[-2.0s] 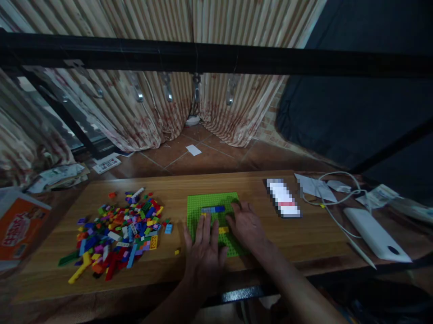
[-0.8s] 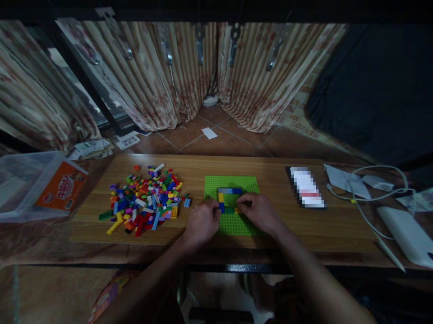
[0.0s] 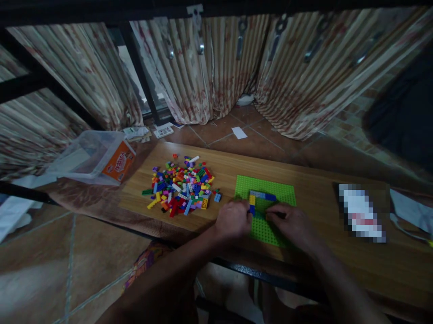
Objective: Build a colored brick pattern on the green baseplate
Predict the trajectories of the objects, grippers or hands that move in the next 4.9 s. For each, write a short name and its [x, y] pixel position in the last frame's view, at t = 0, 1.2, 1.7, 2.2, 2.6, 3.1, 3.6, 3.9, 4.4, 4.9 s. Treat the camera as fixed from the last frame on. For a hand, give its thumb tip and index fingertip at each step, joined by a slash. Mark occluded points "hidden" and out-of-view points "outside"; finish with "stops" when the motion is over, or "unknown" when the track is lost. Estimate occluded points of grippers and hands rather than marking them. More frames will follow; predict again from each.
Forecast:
small purple brick: hidden [200, 205] [202, 203] [202, 201] [203, 185] [202, 178] [201, 180] [203, 181] [210, 184] [206, 188]
small orange brick: hidden hidden hidden hidden [198, 182] [197, 177] [198, 176] stops
left hand: [249, 213]/[248, 212] [148, 150]/[151, 153] [169, 159]/[175, 162] [181, 165]/[185, 169] [188, 173]/[193, 174] [202, 182]/[204, 180] [205, 177]/[203, 180] [204, 177]/[204, 178] [204, 177]/[206, 175] [204, 179]/[208, 177]
right hand: [270, 212]/[266, 213] [200, 208]/[196, 199] [201, 205]/[198, 200] [200, 203]/[198, 199] [204, 184]/[204, 181] [204, 174]/[204, 176] [202, 176]/[202, 175] [204, 177]/[204, 178] [210, 166]/[205, 176] [199, 171]/[204, 177]

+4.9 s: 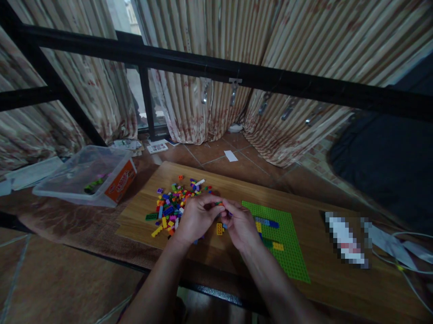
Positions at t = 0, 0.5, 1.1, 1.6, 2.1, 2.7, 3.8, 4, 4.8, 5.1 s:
lime green and yellow brick piece: hidden hidden hidden hidden hidden [218, 216] [219, 207] [218, 206] [217, 204] [223, 202]
left hand: [225, 206]/[227, 204] [225, 207]/[226, 204] [220, 195]/[218, 193] [195, 204]/[199, 204] [187, 206]/[196, 204] [186, 202]/[191, 204] [207, 205]/[207, 210] [217, 203]/[217, 206] [222, 203]/[219, 208] [222, 200]/[221, 202]
right hand: [222, 199]/[224, 204] [226, 200]/[226, 202] [226, 195]/[228, 197] [206, 200]/[203, 200] [209, 202]/[203, 202] [222, 214]/[218, 206] [218, 212]/[217, 208] [215, 210]/[217, 205] [218, 205]/[218, 202] [228, 200]/[224, 199]

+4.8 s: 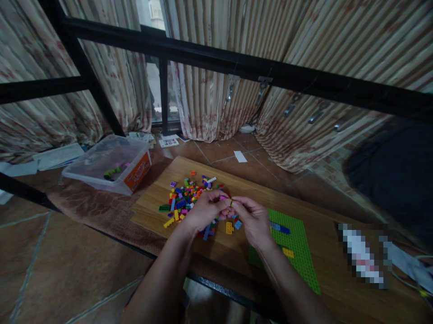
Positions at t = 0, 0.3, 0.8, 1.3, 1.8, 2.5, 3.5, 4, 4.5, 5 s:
lime green and yellow brick piece: [231, 202] [237, 201] [236, 199] [242, 210] hidden hidden [230, 206] hidden hidden hidden
small pink brick: [223, 198] [223, 195] [230, 197] [231, 198] [232, 197] [228, 196] hidden hidden hidden hidden
left hand: [237, 202]/[233, 206] [237, 198]/[234, 201] [241, 200]/[240, 201] [241, 205]/[241, 202] [233, 197]/[233, 196] [232, 199]/[233, 202] [217, 199]/[224, 196] [208, 202]/[216, 198] [197, 191]/[202, 194] [167, 175]/[170, 177]
right hand: [232, 203]/[232, 200] [243, 199]/[238, 198] [238, 194]/[235, 199] [235, 195]/[236, 199] [235, 195]/[237, 198] [232, 197]/[231, 200] [227, 195]/[226, 195] [217, 200]/[211, 197] [217, 198]/[212, 197] [189, 184]/[186, 182]

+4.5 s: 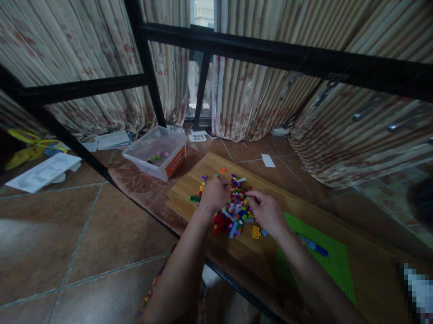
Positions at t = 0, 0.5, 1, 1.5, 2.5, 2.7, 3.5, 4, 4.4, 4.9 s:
left hand: [228, 187]/[232, 191] [203, 167]/[205, 169] [204, 167]/[205, 170] [201, 164]/[203, 167] [202, 164]/[203, 167] [203, 164]/[204, 167] [207, 166]/[207, 169] [210, 167]/[210, 170] [211, 168]/[211, 171] [214, 169]/[213, 171]
right hand: [248, 198]/[242, 196] [219, 179]/[216, 177] [229, 187]/[225, 182] [213, 197]/[208, 192] [207, 237]/[204, 226] [214, 227]/[209, 219] [253, 193]/[253, 190] [251, 194]/[248, 190] [271, 221]/[269, 215] [255, 210]/[251, 202]

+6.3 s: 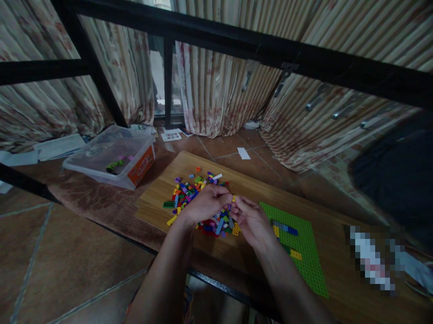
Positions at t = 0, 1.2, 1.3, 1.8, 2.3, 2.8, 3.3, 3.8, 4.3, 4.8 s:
dark blue brick: hidden [228, 200] [228, 201] [274, 240] [304, 248] [322, 241] [304, 244] [303, 243] stops
left hand: [236, 198]/[231, 208] [215, 199]/[212, 204] [220, 199]/[218, 203] [273, 236]/[268, 238] [301, 245]/[296, 245] [291, 236]/[287, 234] [292, 247]/[300, 235] [293, 250]/[302, 238] [295, 252]/[303, 241] [292, 256]/[300, 250]
right hand: [234, 198]/[234, 202] [230, 203]/[228, 201] [229, 205]/[228, 204] [269, 243]/[265, 238] [299, 251]/[292, 244] [324, 247]/[317, 239] [310, 248]/[298, 240] [306, 243]/[297, 228] [300, 244]/[294, 230] [300, 244]/[297, 234]

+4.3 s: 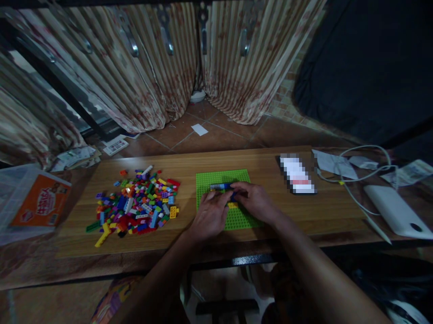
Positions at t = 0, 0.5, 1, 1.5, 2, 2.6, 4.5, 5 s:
left hand: [228, 208]/[234, 194] [228, 212]/[236, 202] [229, 211]/[234, 205] [229, 211]/[233, 199] [246, 223]/[239, 202] [247, 221]/[240, 202] [221, 221]/[219, 211] [218, 218]/[221, 212]
right hand: [236, 197]/[228, 188] [235, 197]/[231, 190] [234, 198]/[232, 196] [244, 184]/[242, 187] [234, 196]/[231, 197] [233, 197]/[232, 204] [169, 191]/[181, 185] [172, 195]/[176, 195]

